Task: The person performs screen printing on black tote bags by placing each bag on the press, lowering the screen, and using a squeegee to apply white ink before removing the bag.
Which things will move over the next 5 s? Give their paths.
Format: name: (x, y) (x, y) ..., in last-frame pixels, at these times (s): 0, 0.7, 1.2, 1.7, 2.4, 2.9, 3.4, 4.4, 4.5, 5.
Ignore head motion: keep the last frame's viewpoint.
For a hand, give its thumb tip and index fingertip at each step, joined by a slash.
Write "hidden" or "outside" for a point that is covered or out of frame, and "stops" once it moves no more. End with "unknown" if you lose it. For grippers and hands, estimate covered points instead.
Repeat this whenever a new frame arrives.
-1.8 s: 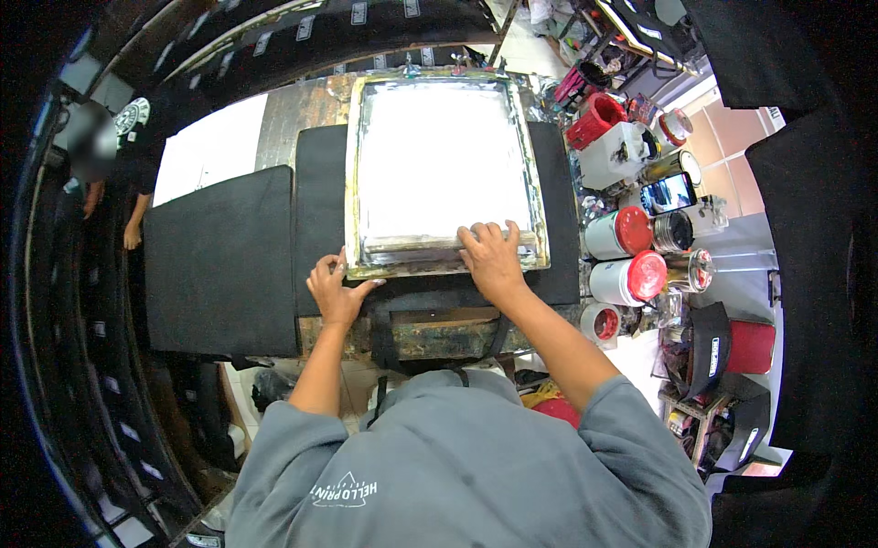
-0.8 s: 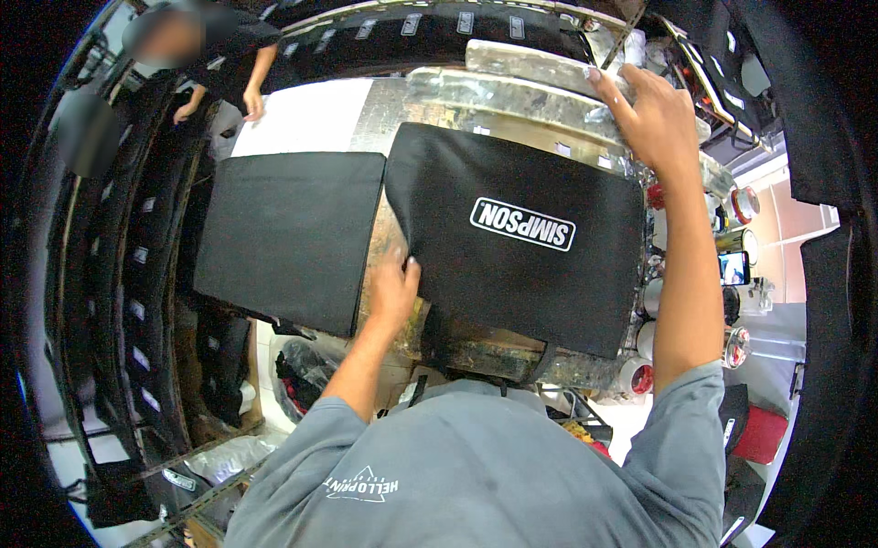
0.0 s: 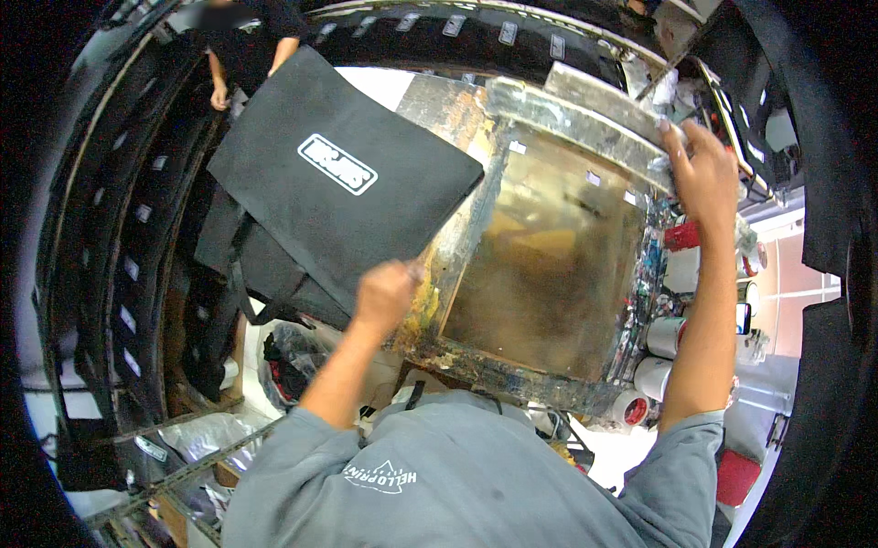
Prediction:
wooden screen printing frame: (590, 130) (602, 117) (611, 125) (643, 138) (632, 133) (572, 222) (566, 223) (569, 224) (569, 224) (579, 224)
wooden squeegee: (634, 115) (644, 103) (643, 103) (659, 109) (653, 106) (571, 240) (566, 202) (547, 281) (551, 273) (558, 284)
black tote bag: (268, 271) (309, 211) (458, 246) (532, 257) (544, 256) (521, 325) stops
left hand: (417, 274)/(408, 278) (378, 248)/(372, 247) (583, 296)/(573, 285) (544, 326)/(548, 278) (574, 309)/(565, 255) (428, 268)/(452, 284) (437, 268)/(458, 293) (512, 275)/(511, 253) (509, 283)/(508, 237) (472, 289)/(454, 252)
right hand: (660, 129)/(682, 137) (671, 113)/(693, 123) (667, 119)/(690, 126) (661, 104)/(686, 113) (655, 104)/(678, 116) (578, 267)/(592, 238) (579, 217)/(584, 201) (567, 286)/(564, 279) (567, 286)/(566, 276) (549, 299)/(580, 285)

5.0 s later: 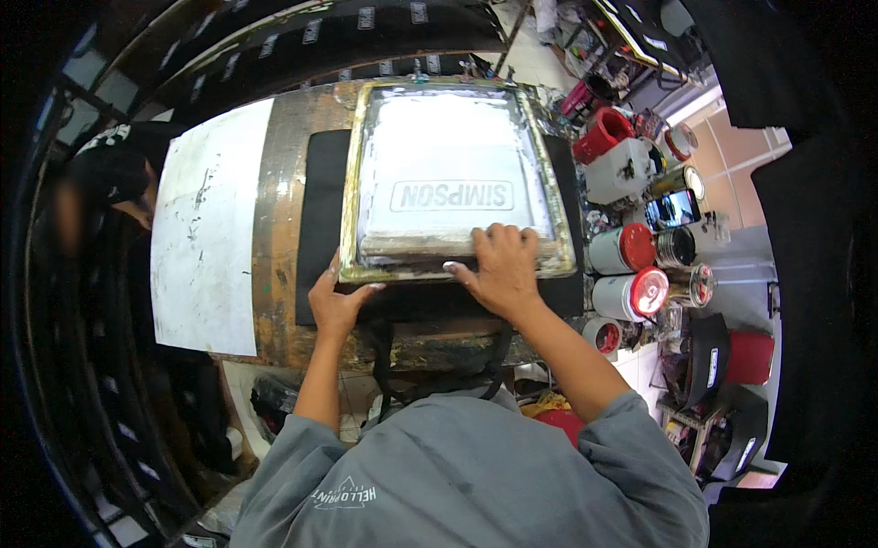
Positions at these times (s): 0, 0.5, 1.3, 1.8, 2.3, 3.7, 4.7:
wooden screen printing frame: (454, 178) (437, 84) (443, 81) (428, 68) (487, 63) (446, 169) (447, 183)
wooden squeegee: (456, 247) (453, 57) (467, 53) (436, 33) (502, 24) (453, 256) (443, 118)
black tote bag: (432, 300) (426, 223) (129, 356) (129, 356) (129, 356) hidden hidden
left hand: (378, 284)/(349, 256) (337, 295)/(300, 292) (410, 391)/(411, 384) (519, 498)/(485, 412) unknown
right hand: (451, 265)/(480, 238) (483, 55)/(523, 55) (508, 51)/(533, 38) (511, 25)/(532, 24) (517, 19)/(553, 19) (481, 273)/(477, 245) (472, 136)/(478, 113)

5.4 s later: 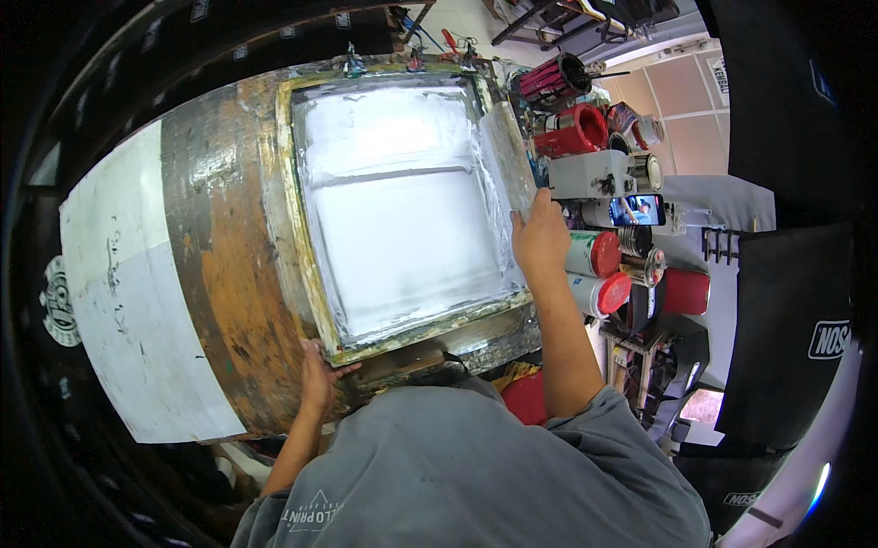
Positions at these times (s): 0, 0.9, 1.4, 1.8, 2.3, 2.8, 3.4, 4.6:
wooden screen printing frame: (405, 208) (404, 204) (405, 200) (402, 198) (399, 199) (387, 191) (387, 209) (546, 247)
wooden squeegee: (513, 171) (445, 194) (382, 188) (390, 162) (397, 196) (435, 290) (447, 289) (581, 183)
left hand: (301, 338)/(335, 336) (308, 348)/(339, 346) (303, 344)/(338, 344) (301, 347)/(340, 346) (300, 350)/(339, 348) (309, 336)/(329, 323) (320, 333)/(314, 310) (482, 279)/(488, 176)
right hand: (517, 217)/(540, 196) (444, 236)/(461, 225) (403, 238)/(418, 224) (448, 182)/(438, 158) (452, 188)/(429, 178) (496, 302)/(473, 284) (509, 301)/(497, 277) (518, 249)/(567, 183)

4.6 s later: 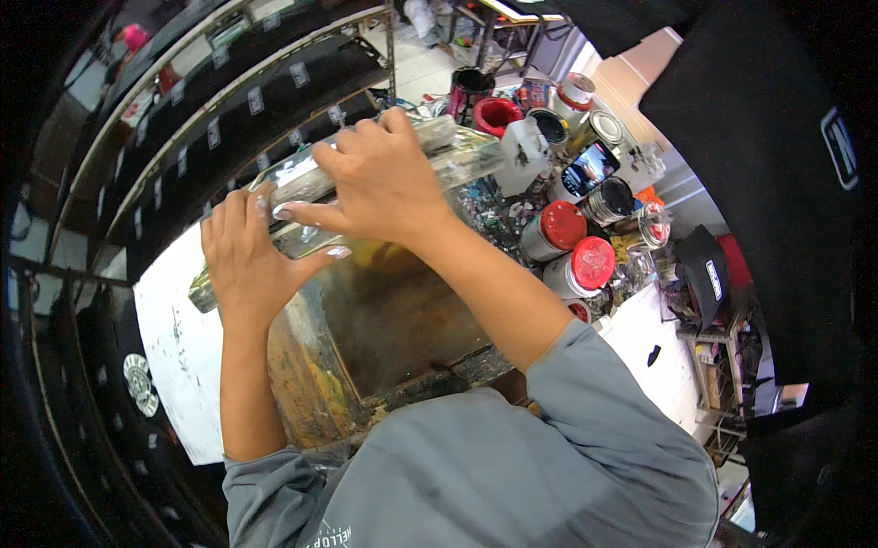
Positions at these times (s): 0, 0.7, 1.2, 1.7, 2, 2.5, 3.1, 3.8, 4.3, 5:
wooden screen printing frame: (357, 212) (362, 188) (360, 188) (364, 182) (357, 185) (361, 185) (351, 185) (340, 209) (289, 194) (287, 183)
wooden squeegee: (357, 158) (352, 147) (351, 148) (345, 145) (346, 145) (349, 148) (342, 149) (336, 168) (282, 162) (301, 143)
left hand: (331, 253)/(271, 185) (318, 233)/(257, 176) (327, 234)/(260, 180) (322, 230)/(261, 175) (323, 230)/(259, 173) (323, 227)/(260, 169) (319, 224)/(259, 168) (332, 231)/(269, 187) (354, 241)/(276, 159) (355, 445)/(347, 439)
right hand: (295, 214)/(337, 164) (502, 374)/(510, 370) (499, 373)/(522, 360) (496, 360)/(516, 355) (502, 334)/(512, 337) (541, 327)/(531, 339) (528, 318)/(535, 325) (526, 342)/(542, 336) (314, 170)/(333, 143) (296, 140)/(333, 116)

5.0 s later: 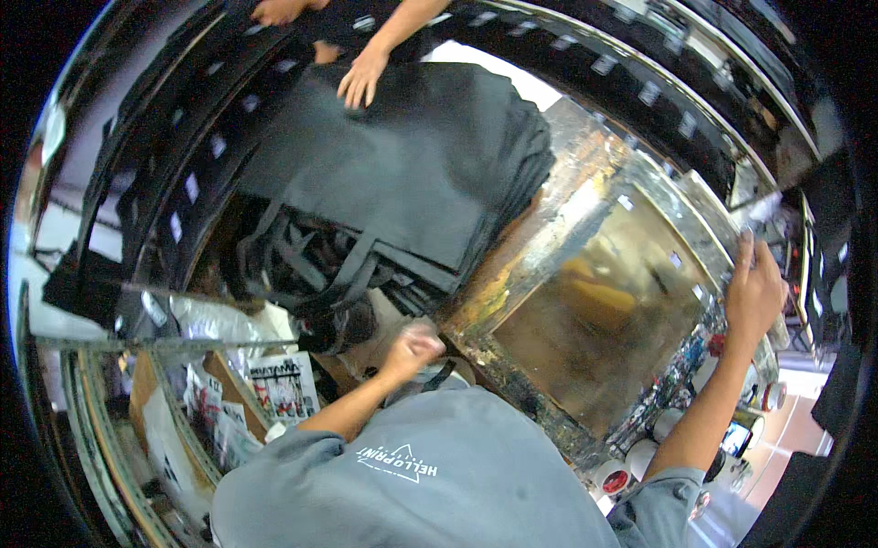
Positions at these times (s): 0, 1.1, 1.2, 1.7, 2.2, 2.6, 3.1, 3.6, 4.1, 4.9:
wooden screen printing frame: (702, 226) (709, 244) (714, 237) (713, 238) (713, 250) (708, 242) (724, 243) (732, 238) (745, 235) (714, 244)
wooden squeegee: (737, 233) (736, 231) (738, 228) (737, 223) (742, 240) (745, 239) (756, 230) (763, 226) (764, 215) (747, 238)
black tote bag: (384, 164) (384, 164) (384, 164) (437, 202) (572, 296) (579, 311) (581, 306) (591, 309) (603, 301) (556, 360)
left hand: (438, 345)/(429, 329) (448, 300)/(414, 247) (471, 268)/(445, 218) (467, 287)/(461, 281) (608, 413)/(610, 387) (635, 269)/(650, 242) (633, 273)/(639, 257) (645, 263)/(657, 245) (646, 336)/(669, 299) (643, 292)/(642, 239)
right hand: (746, 237)/(755, 251) (738, 220)/(750, 247) (742, 214)/(752, 240) (735, 212)/(744, 232) (734, 211)/(746, 230) (737, 213)/(749, 244) (751, 207)/(760, 233) (764, 183)/(769, 238) (772, 196)/(769, 234) (739, 220)/(755, 241)

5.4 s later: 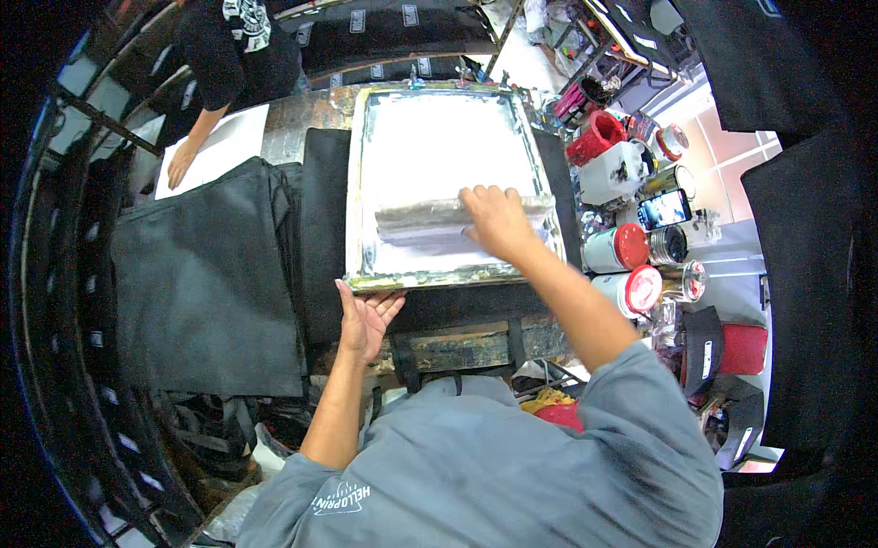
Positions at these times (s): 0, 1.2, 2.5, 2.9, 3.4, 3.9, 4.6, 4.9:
wooden squeegee: (464, 212) (442, 144) (452, 246) (459, 255) (463, 253) (461, 224) (460, 268) (459, 268)
left hand: (335, 280)/(378, 273) (413, 151)/(394, 143) (414, 259)/(401, 244) (411, 267)/(400, 254) (411, 265)/(400, 252) (415, 234)/(398, 221) (384, 310)/(351, 280) (378, 300)/(354, 279)
right hand: (468, 228)/(467, 203) (466, 158)/(466, 138) (486, 258)/(488, 239) (541, 191)/(549, 189) (533, 196)/(546, 188) (535, 208)/(547, 195) (453, 280)/(456, 260) (454, 282)/(456, 260)

